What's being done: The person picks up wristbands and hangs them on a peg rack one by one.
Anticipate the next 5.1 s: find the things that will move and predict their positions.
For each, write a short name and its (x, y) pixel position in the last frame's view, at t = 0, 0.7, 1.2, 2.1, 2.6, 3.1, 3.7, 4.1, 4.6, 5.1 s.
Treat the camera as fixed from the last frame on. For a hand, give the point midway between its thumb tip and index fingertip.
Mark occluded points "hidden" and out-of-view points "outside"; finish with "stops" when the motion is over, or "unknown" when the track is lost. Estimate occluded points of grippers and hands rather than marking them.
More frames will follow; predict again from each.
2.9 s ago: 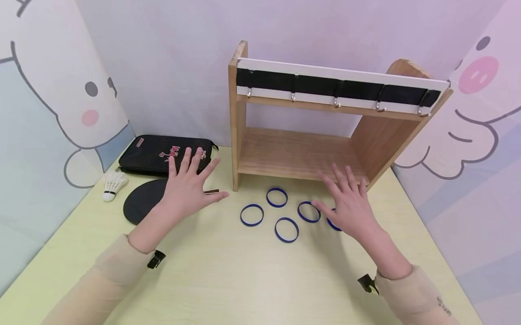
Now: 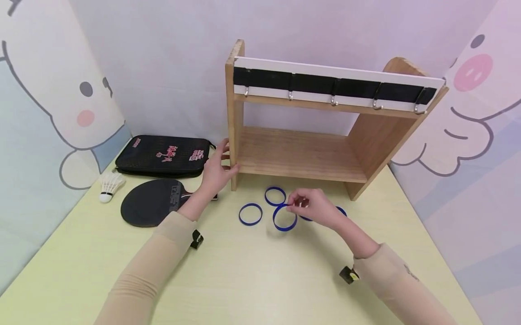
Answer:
blue wristband: (285, 218) (269, 185) (254, 139) (251, 108) (245, 108) stops
right hand: (289, 211) (280, 176) (274, 138) (269, 113) (269, 128) (263, 165) (262, 214) (261, 221) (262, 220) (266, 215)

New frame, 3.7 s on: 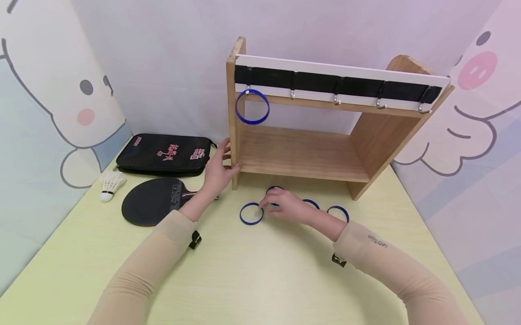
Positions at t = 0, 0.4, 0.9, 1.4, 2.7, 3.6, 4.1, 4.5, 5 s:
blue wristband: (252, 214) (251, 214) (253, 214) (258, 214) (282, 165) (292, 107) (292, 109) stops
right hand: (263, 213) (262, 221) (263, 219) (267, 214) (294, 152) (310, 97) (307, 99) (310, 109) (307, 150)

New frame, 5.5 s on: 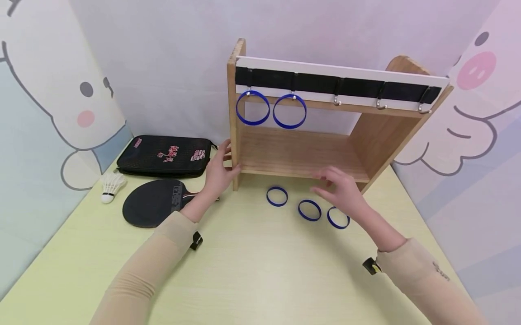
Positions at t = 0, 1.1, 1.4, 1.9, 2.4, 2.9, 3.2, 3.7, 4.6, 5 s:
blue wristband: (309, 210) (309, 210) (309, 210) (306, 206) (309, 200) (318, 191) (321, 179) (327, 147) (333, 113) (334, 116)
right hand: (313, 185) (315, 224) (314, 222) (314, 214) (319, 205) (330, 192) (338, 179) (349, 140) (357, 103) (355, 105)

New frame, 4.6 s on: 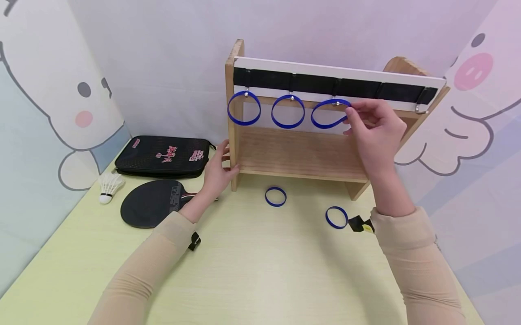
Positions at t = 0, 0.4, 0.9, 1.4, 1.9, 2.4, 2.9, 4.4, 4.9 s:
blue wristband: (275, 197) (275, 197) (275, 197) (275, 197) (275, 197) (276, 196) (276, 196) (296, 196) (310, 188)
right hand: (354, 103) (352, 105) (337, 135) (306, 175) (288, 199) (284, 205) (284, 204) (303, 198) (319, 184)

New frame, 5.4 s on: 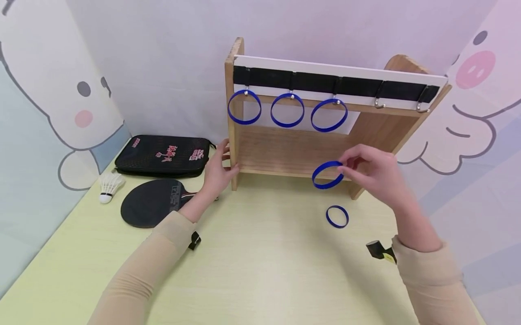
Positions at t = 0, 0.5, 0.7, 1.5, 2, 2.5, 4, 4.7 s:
blue wristband: (328, 175) (357, 146) (373, 130) (372, 119) stops
right hand: (344, 167) (380, 133) (398, 115) (393, 102) (405, 105) (388, 142) (341, 208) (339, 211)

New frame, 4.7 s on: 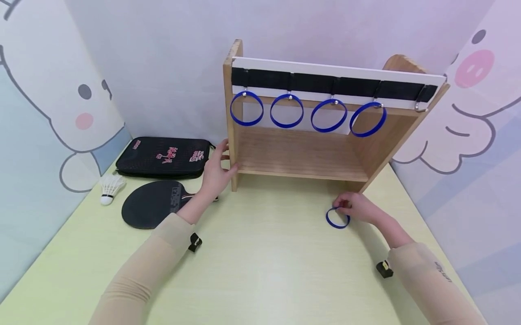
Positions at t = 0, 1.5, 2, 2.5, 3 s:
blue wristband: (338, 218) (349, 194) (367, 170) (402, 136) (417, 114)
right hand: (339, 211) (359, 186) (382, 158) (423, 113) (440, 89)

